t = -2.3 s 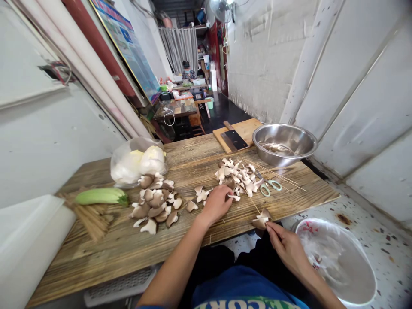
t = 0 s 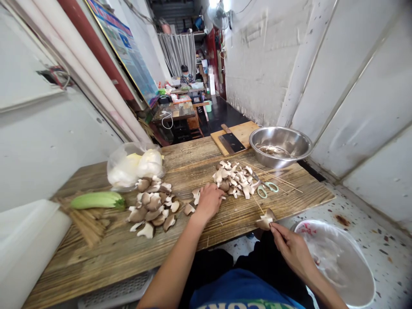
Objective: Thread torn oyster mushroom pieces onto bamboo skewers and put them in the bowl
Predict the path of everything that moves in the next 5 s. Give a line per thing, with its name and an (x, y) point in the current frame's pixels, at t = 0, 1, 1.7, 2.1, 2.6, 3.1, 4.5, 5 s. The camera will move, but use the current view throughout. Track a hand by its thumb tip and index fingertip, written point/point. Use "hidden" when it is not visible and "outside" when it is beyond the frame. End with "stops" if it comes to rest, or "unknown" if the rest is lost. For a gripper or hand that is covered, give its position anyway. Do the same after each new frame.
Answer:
bamboo skewer with mushroom pieces: (264, 216) (239, 214) (256, 212) (257, 215) (239, 226) (238, 227) (225, 196) (211, 191)
small torn oyster mushroom piece: hidden hidden hidden (214, 193) (211, 196) (211, 195) (201, 177) (202, 183)
left hand: (223, 199)/(225, 197) (223, 199)/(218, 199) (214, 200)/(215, 201) (215, 199)/(213, 187) (212, 198)/(210, 196) (208, 196)/(208, 195) (200, 179)/(198, 180) (201, 183)/(199, 184)
right hand: (272, 230)/(266, 225) (248, 229)/(241, 231) (262, 225)/(256, 221) (264, 228)/(258, 225) (251, 242)/(245, 246) (250, 243)/(243, 246) (236, 208)/(233, 213) (220, 195)/(218, 200)

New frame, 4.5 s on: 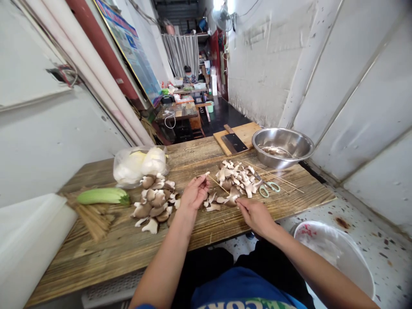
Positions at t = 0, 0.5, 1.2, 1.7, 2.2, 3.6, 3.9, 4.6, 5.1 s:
bamboo skewer with mushroom pieces: (229, 194) (214, 189) (215, 186) (237, 181) (235, 192) (237, 198) (237, 198) (229, 182) (214, 174)
small torn oyster mushroom piece: (205, 175) (205, 181) (209, 184) hidden hidden hidden hidden hidden hidden
thin torn oyster mushroom piece: hidden hidden hidden hidden hidden hidden hidden (207, 181) (182, 175)
left hand: (204, 176)/(202, 178) (205, 181)/(203, 182) (203, 181)/(204, 179) (226, 206)/(226, 196) (223, 199)/(221, 195) (214, 197)/(211, 194) (209, 196)/(213, 189) (205, 183)/(204, 180) (180, 172)/(182, 169)
right hand: (239, 205)/(235, 210) (223, 193)/(221, 198) (224, 190)/(220, 191) (243, 186)/(239, 188) (244, 197)/(239, 198) (246, 206)/(242, 207) (246, 206)/(242, 208) (240, 191)/(234, 189) (224, 177)/(222, 176)

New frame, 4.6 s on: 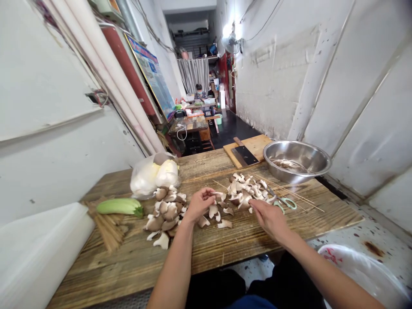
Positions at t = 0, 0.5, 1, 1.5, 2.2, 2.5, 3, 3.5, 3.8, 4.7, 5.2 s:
bamboo skewer with mushroom pieces: (241, 197) (225, 189) (225, 192) stops
thin torn oyster mushroom piece: (219, 196) (195, 188) (196, 188) (196, 186) (197, 185) (196, 184) (197, 184) (196, 183) (197, 183) (199, 183) (201, 184)
left hand: (217, 198)/(215, 194) (193, 186)/(194, 183) (193, 185)/(194, 187) (193, 186)/(195, 185) (193, 187)/(194, 188) (193, 187)/(193, 187) (195, 187)/(194, 188) (194, 188)/(194, 187) (195, 188)/(194, 188) (198, 188)/(197, 188) (200, 188)/(199, 189)
right hand: (253, 207)/(246, 204) (236, 192)/(234, 190) (236, 196)/(234, 194) stops

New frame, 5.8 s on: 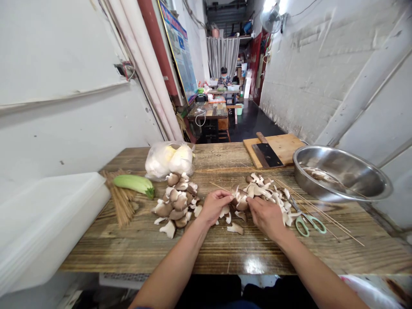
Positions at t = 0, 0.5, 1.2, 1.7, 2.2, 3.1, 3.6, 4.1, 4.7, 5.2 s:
bamboo skewer with mushroom pieces: (239, 197) (239, 196) (251, 184) (251, 186) (242, 194) (240, 196) (240, 195) (243, 192) (241, 195) (241, 195)
broad oyster mushroom piece: (224, 211) (224, 211) (224, 208) (222, 206) (212, 183) (207, 178) (210, 179) (208, 180) (207, 185) (210, 186)
left hand: (234, 197)/(231, 196) (227, 190)/(228, 189) (226, 216)/(222, 211) (221, 212)/(223, 210) (210, 186)/(208, 186) (207, 184)/(205, 182) (209, 184)/(208, 183) (211, 185)/(208, 184) (212, 185)/(208, 183) (208, 183)/(209, 181)
right hand: (252, 204)/(247, 202) (254, 202)/(249, 199) (262, 195)/(258, 192) (262, 196)/(257, 193) (256, 202)/(251, 198) stops

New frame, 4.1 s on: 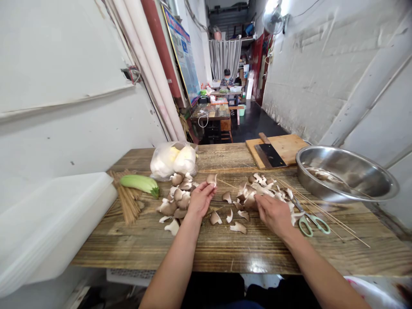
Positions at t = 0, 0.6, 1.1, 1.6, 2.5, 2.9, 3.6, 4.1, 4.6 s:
broad oyster mushroom piece: (212, 180) (211, 185) (214, 185) (212, 185) (214, 184) (216, 186) (232, 196) (239, 185) (239, 186)
left hand: (215, 185)/(212, 184) (215, 185)/(212, 183) (212, 183)/(213, 181) (210, 183)/(210, 182) (214, 184)/(213, 181) (216, 185)/(215, 183) (231, 194)/(230, 191) (230, 198)/(229, 193) (233, 201)/(231, 194)

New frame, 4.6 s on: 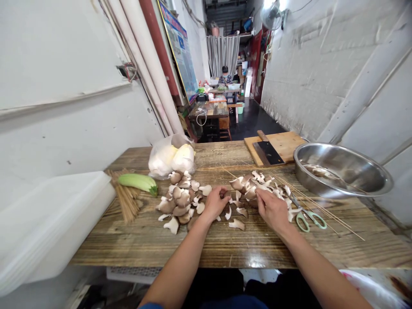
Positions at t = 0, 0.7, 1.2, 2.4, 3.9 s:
bamboo skewer with mushroom pieces: (245, 185) (239, 195) stops
broad oyster mushroom piece: (237, 183) (231, 194) stops
curved oyster mushroom piece: (224, 194) (212, 185) (212, 181) (217, 180) (224, 181)
left hand: (231, 198)/(230, 191) (210, 178)/(208, 175) (211, 181)/(210, 174) (213, 182)/(212, 182) (221, 184)/(218, 184)
right hand: (259, 196)/(254, 192) (255, 200)/(250, 198) stops

